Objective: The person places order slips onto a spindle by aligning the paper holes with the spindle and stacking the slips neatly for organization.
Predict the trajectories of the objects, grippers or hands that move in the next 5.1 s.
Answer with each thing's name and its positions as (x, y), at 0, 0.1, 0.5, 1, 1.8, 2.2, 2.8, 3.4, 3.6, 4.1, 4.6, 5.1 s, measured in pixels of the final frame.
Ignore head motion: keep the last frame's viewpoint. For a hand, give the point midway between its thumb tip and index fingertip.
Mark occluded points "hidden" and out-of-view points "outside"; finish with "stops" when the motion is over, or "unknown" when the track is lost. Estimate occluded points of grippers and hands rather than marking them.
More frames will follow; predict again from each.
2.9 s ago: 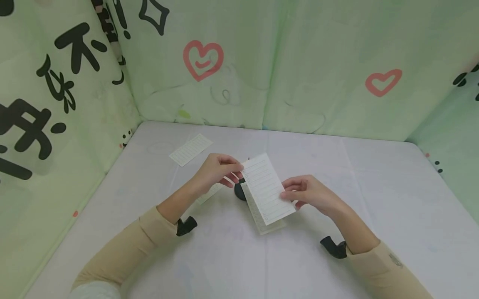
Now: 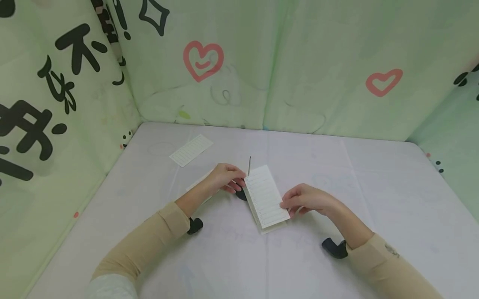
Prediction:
white lined order slip: (266, 197) (266, 198) (265, 203) (264, 205) stops
white lined order slip: (197, 184) (197, 184) (197, 184) (197, 184) (197, 184) (212, 188) (215, 187) (219, 189) (219, 189) (216, 184) (222, 178) (231, 169)
left hand: (252, 177) (252, 179) (251, 183) (251, 185) (232, 165) (232, 164) (231, 164) (228, 161) (228, 161) (226, 158) (223, 151) (224, 143)

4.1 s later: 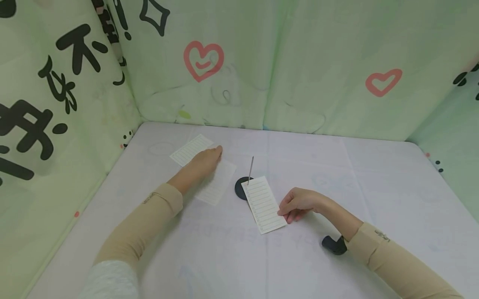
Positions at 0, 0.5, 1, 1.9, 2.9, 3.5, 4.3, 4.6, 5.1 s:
white lined order slip: (216, 183) (223, 175) (231, 166) (259, 165) (270, 179) (271, 179) (269, 179) (268, 182) (266, 195)
left hand: (226, 158) (223, 151) (224, 143) (244, 142) (254, 155) (256, 155) (255, 157) (253, 161) (251, 175)
right hand: (285, 213) (285, 214) (285, 213) (283, 178) (289, 195) (288, 195) (287, 194) (287, 197) (288, 207)

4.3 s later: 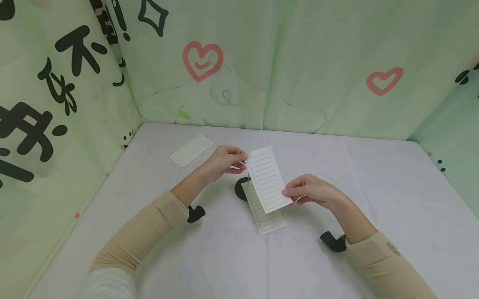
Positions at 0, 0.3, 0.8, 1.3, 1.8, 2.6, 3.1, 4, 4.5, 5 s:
white lined order slip: (268, 179) (267, 183) (266, 196) (266, 201) (264, 204) stops
left hand: (254, 157) (253, 161) (251, 175) (250, 182) (250, 183) (235, 168) (200, 145) (204, 144) stops
right hand: (287, 194) (287, 197) (288, 207) (288, 212) (287, 217) stops

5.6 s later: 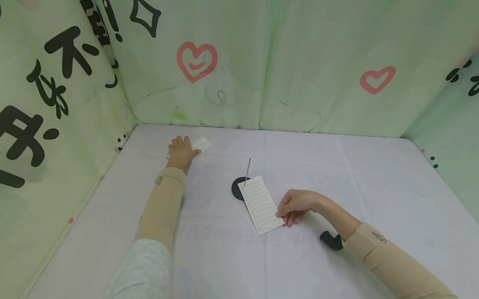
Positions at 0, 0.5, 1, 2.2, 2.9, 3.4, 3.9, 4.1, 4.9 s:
white lined order slip: (197, 145) (197, 145) (197, 144) (201, 133) (212, 137) (233, 151) (249, 167) (251, 170) (266, 175)
left hand: (201, 146) (202, 146) (200, 143) (202, 127) (214, 132) (233, 144) (246, 161) (248, 165) (251, 150)

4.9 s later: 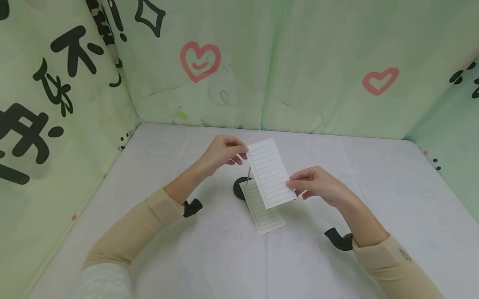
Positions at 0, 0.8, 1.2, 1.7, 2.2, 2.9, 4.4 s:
white lined order slip: (270, 173) (269, 178) (269, 179) (269, 180) (268, 177) (267, 178) (263, 202)
left hand: (253, 150) (255, 154) (255, 155) (255, 156) (254, 156) (251, 159) (247, 184)
right hand: (291, 185) (287, 190) (287, 192) (287, 191) (287, 189) (286, 189) (284, 211)

